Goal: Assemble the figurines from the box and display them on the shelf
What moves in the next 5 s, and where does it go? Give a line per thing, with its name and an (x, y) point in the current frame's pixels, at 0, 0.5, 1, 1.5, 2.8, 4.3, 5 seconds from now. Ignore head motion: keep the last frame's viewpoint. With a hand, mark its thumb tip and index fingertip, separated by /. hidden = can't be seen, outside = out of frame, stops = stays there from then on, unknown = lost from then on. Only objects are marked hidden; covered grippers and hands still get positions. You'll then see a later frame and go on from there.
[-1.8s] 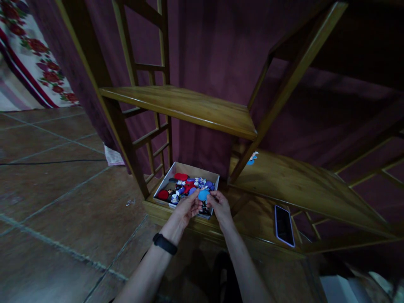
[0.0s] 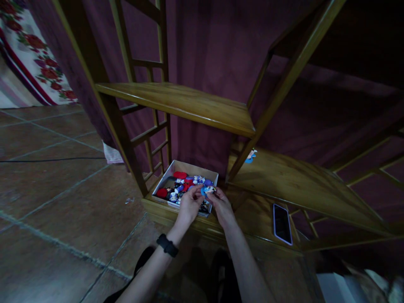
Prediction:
left hand: (206, 197)/(205, 186) (206, 199)/(208, 187) (207, 199)/(206, 188) (205, 193)/(201, 191) (201, 198)/(198, 195) (203, 195)/(199, 195) (203, 193)/(200, 191)

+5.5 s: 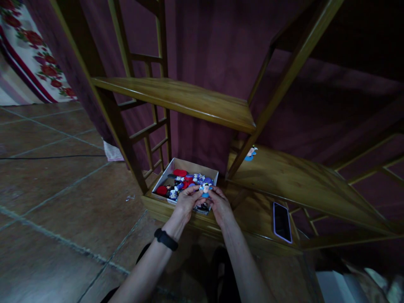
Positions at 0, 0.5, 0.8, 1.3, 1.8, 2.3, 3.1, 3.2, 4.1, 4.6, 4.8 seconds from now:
left hand: (204, 191)/(201, 188) (206, 192)/(205, 186) (205, 191)/(205, 184) (202, 191)/(203, 185) (200, 190)/(201, 189) (200, 188)/(200, 179) (201, 188)/(200, 179) (202, 189)/(200, 180) (202, 189)/(202, 190) (204, 189)/(204, 191) (205, 190)/(204, 192)
right hand: (210, 191)/(210, 189) (211, 191)/(212, 183) (211, 191)/(213, 183) (209, 192)/(210, 185) (209, 193)/(209, 184) (211, 193)/(212, 180) (205, 193)/(206, 180) (205, 192)/(206, 182) (210, 190)/(209, 189) stops

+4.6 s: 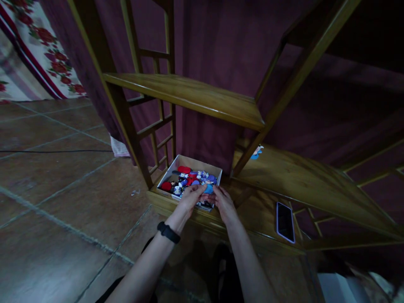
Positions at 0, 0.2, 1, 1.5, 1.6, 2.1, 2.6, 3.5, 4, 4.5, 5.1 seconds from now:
small cartoon figurine on a blue base: (208, 189) (209, 188) (213, 190) (216, 191) (217, 191) (217, 194) (210, 191) (207, 192) (208, 192) (212, 195) (215, 202)
left hand: (208, 186)/(208, 188) (209, 187)/(208, 189) (208, 198)/(212, 184) (206, 202)/(217, 186) (206, 201)/(217, 187) (208, 202)/(217, 189) (205, 200)/(211, 183) (207, 190)/(206, 190) (209, 191)/(204, 191) (210, 199)/(206, 193) (209, 205)/(208, 198)
right hand: (214, 187)/(212, 187) (213, 186)/(212, 187) (211, 194)/(213, 187) (210, 195)/(214, 186) (211, 195)/(214, 186) (211, 196)/(213, 187) (211, 194)/(211, 189) (214, 191)/(213, 188) (213, 191)/(212, 191) (211, 197)/(210, 192) (214, 207)/(214, 199)

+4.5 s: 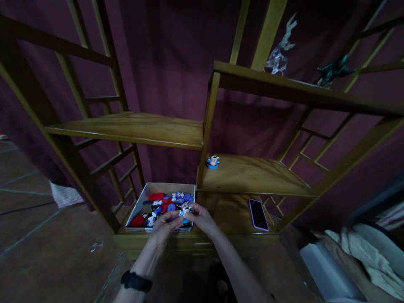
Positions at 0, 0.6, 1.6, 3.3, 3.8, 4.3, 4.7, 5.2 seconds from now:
small cartoon figurine on a blue base: (186, 214) (190, 220) (205, 236) (235, 189) (226, 181) (219, 175) (216, 174) (215, 175)
left hand: (184, 218)/(180, 214) (185, 224)/(183, 218) (200, 241)/(199, 232) (241, 201)/(231, 185) (225, 194)/(220, 178) (218, 223)/(214, 202) (199, 241)/(201, 219) (219, 213)/(222, 189)
right hand: (185, 215)/(184, 212) (189, 224)/(189, 216) (206, 240)/(205, 236) (237, 193)/(234, 186) unknown

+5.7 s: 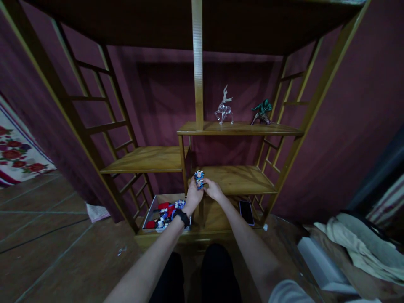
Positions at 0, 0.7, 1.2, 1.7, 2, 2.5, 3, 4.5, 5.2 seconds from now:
left hand: (201, 189)/(196, 176) (200, 189)/(196, 175) (200, 189)/(197, 174) (200, 190)/(196, 175) (199, 191)/(196, 175) (199, 193)/(195, 176) (200, 232)/(199, 212) unknown

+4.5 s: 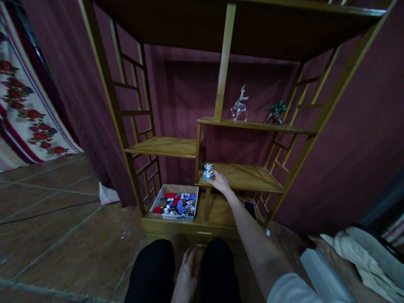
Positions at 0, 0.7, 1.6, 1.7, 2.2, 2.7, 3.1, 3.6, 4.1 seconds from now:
right hand: (208, 180)/(210, 171) (208, 180)/(210, 169) (207, 180)/(210, 168) (207, 180)/(210, 168) (207, 180)/(210, 168) (207, 187)/(206, 179) (185, 208)/(181, 205) (183, 203)/(180, 197) (178, 208)/(179, 203)

